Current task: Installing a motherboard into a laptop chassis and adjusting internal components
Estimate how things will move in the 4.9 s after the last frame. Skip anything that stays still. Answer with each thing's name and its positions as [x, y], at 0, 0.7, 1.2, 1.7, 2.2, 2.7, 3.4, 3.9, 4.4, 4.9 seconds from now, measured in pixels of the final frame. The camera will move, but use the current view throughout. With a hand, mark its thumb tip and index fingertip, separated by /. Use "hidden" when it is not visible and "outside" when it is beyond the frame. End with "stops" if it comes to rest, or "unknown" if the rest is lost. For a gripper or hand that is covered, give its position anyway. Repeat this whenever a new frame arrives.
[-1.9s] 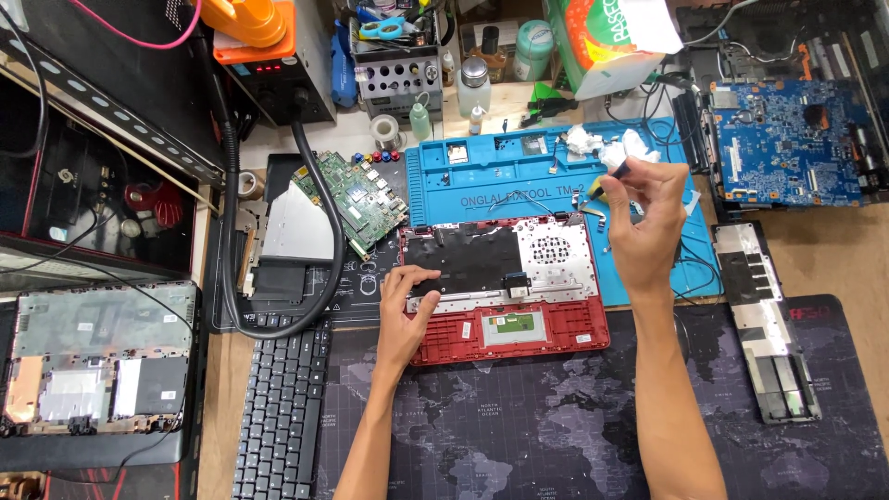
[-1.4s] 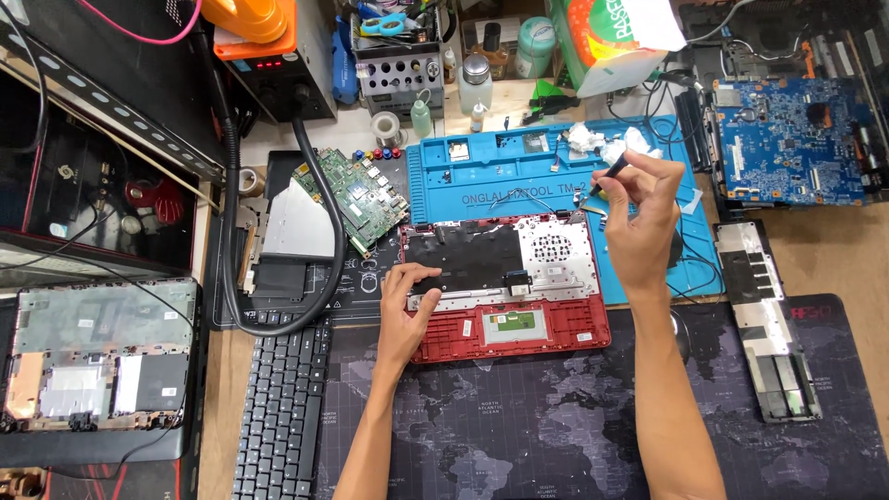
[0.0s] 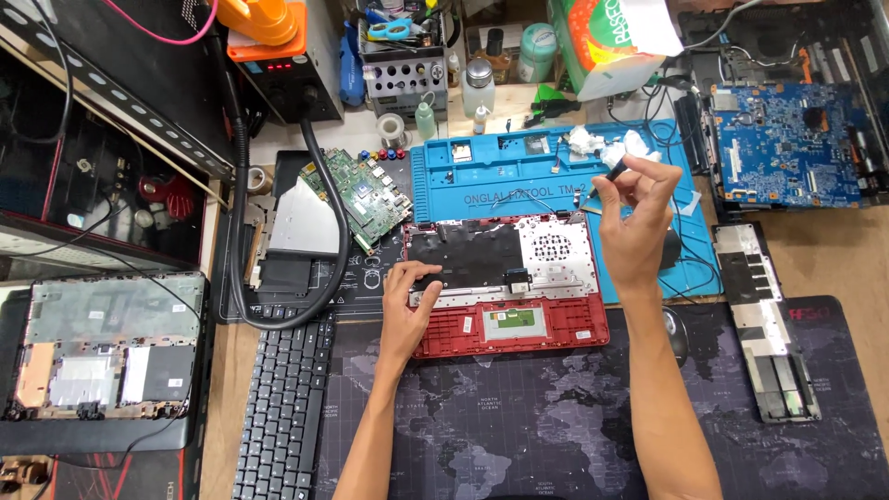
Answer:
dark-handled precision screwdriver: [607, 181] [610, 175] [615, 166] [612, 167] [610, 168] [611, 168] [603, 171] [568, 219] [511, 274] [511, 276]
left hand: [439, 283]/[441, 272] [441, 238]/[441, 237] [431, 177]/[434, 181] [435, 181]/[444, 188] [436, 179]/[445, 186] [433, 177]/[442, 183] [409, 247]/[415, 245] [410, 273]/[417, 274] [425, 281]/[428, 277] [429, 285]/[433, 280]
right hand: [604, 177]/[632, 162] [607, 169]/[636, 153] [602, 170]/[628, 153] [600, 171]/[625, 153] [596, 173]/[621, 155] [597, 175]/[623, 155] [588, 176]/[615, 154] [581, 220]/[593, 205] [546, 273]/[550, 268] [543, 276]/[549, 269]

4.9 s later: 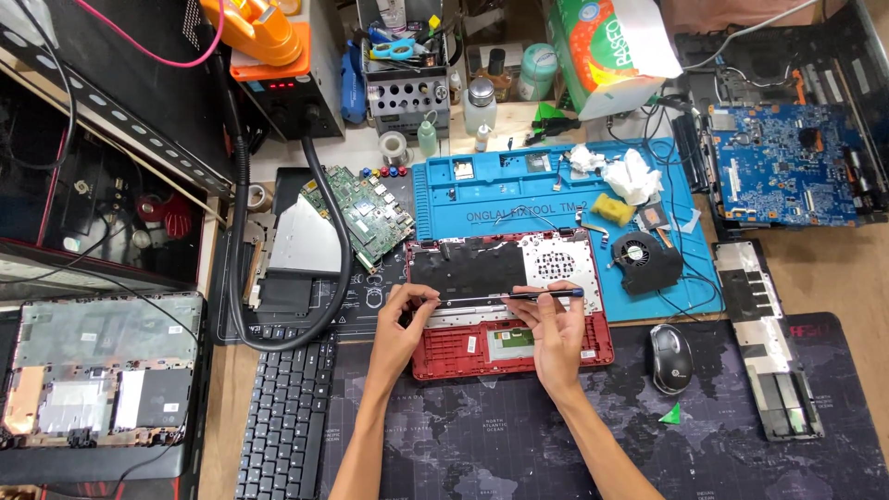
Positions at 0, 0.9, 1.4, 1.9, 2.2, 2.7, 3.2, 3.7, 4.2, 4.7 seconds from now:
dark-handled precision screwdriver: [517, 294] [516, 292] [515, 292] [516, 292] [514, 292] [514, 293] [517, 292] [503, 236] [404, 230] [401, 230]
left hand: [434, 304]/[438, 299] [433, 302]/[439, 299] [434, 303]/[439, 298] [434, 304]/[440, 299] [432, 303]/[440, 299] [433, 302]/[441, 300] [441, 305]/[437, 279] [407, 289]/[400, 269] stops
right hand: [549, 295]/[555, 287] [544, 291]/[551, 283] [544, 290]/[549, 282] [543, 290]/[548, 282] [542, 290]/[545, 282] [542, 290]/[546, 282] [541, 290]/[551, 279] [504, 238]/[541, 212] [412, 226]/[412, 198] [406, 227]/[404, 203]

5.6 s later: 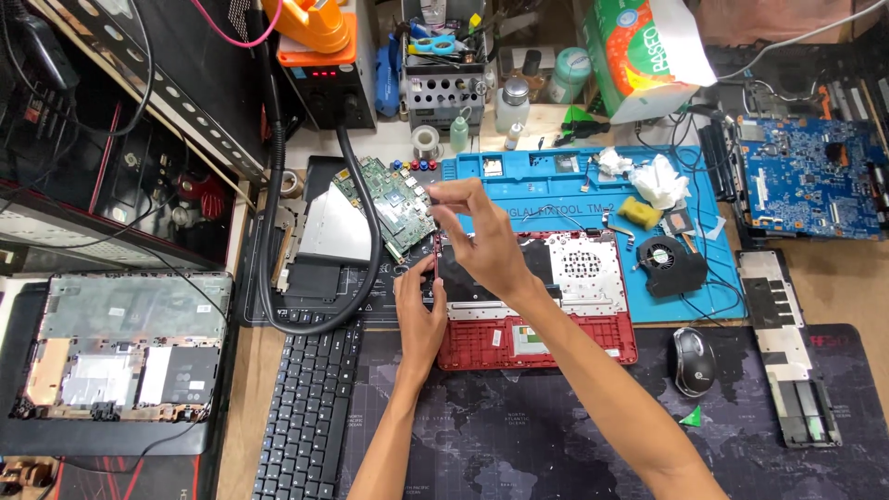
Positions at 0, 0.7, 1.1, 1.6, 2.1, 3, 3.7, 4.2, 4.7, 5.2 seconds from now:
dark-handled precision screwdriver: [435, 211] [437, 208] [437, 210] [438, 214] [445, 206] [443, 206] [440, 170] [424, 96] [423, 92] hidden
right hand: [432, 209]/[430, 194] [435, 209]/[432, 194] [435, 208]/[434, 194] [428, 215]/[440, 196] [440, 205]/[441, 187] [445, 202]/[442, 179] [442, 160]/[446, 134] [427, 100]/[428, 97] stops

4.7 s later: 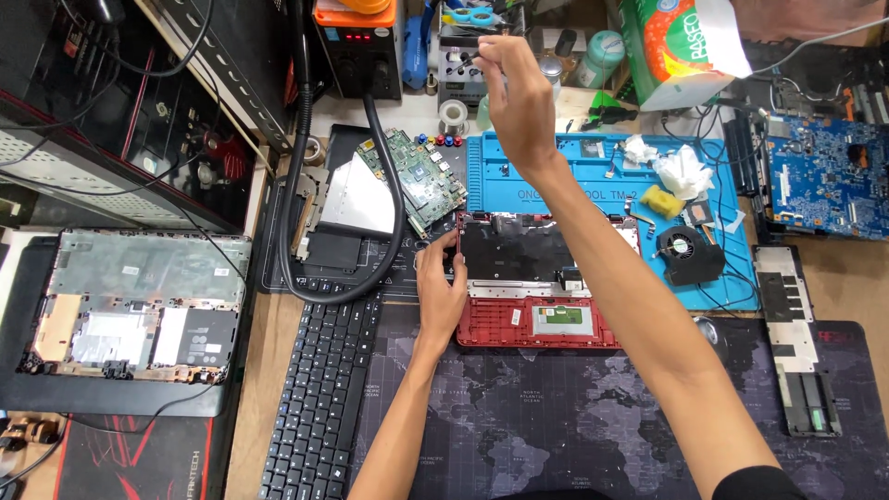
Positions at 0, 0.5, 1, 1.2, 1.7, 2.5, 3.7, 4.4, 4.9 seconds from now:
green laptop motherboard: [415, 181] [415, 181] [415, 181] [415, 181] [415, 181] [420, 176] [420, 173] [529, 199] [557, 194]
left hand: [457, 257]/[457, 235] [457, 258]/[459, 235] [460, 257]/[463, 235] [463, 257]/[466, 236] [444, 258]/[448, 243] [441, 231]/[433, 207] [419, 221]/[415, 200] [521, 263]/[524, 269] [485, 254]/[494, 246]
right hand: [481, 59]/[481, 57] [478, 67]/[475, 62] [479, 157]/[469, 110] [493, 238]/[492, 214] [506, 280]/[510, 248] [505, 279]/[510, 247] [504, 280]/[509, 248] [578, 244]/[565, 242] [618, 215]/[608, 211]

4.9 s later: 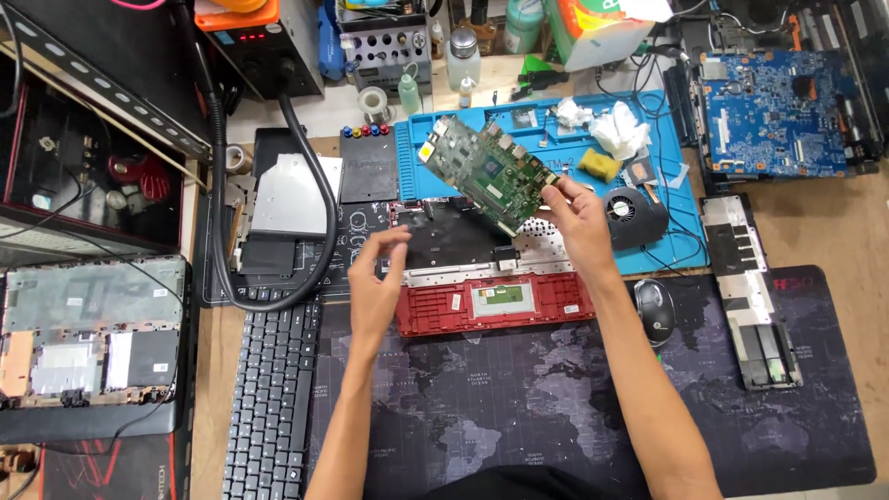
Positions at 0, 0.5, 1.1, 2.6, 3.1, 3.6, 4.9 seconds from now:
green laptop motherboard: [489, 172] [474, 233] [472, 239] [454, 231] stops
left hand: [403, 246]/[411, 238] [397, 219]/[399, 204] [415, 207]/[415, 202] [391, 241]/[393, 221] stops
right hand: [546, 188]/[538, 184] [525, 204]/[521, 201] [526, 211]/[519, 208] [502, 205]/[495, 192] [498, 205]/[497, 190] [507, 203]/[500, 185] [506, 206]/[504, 195]

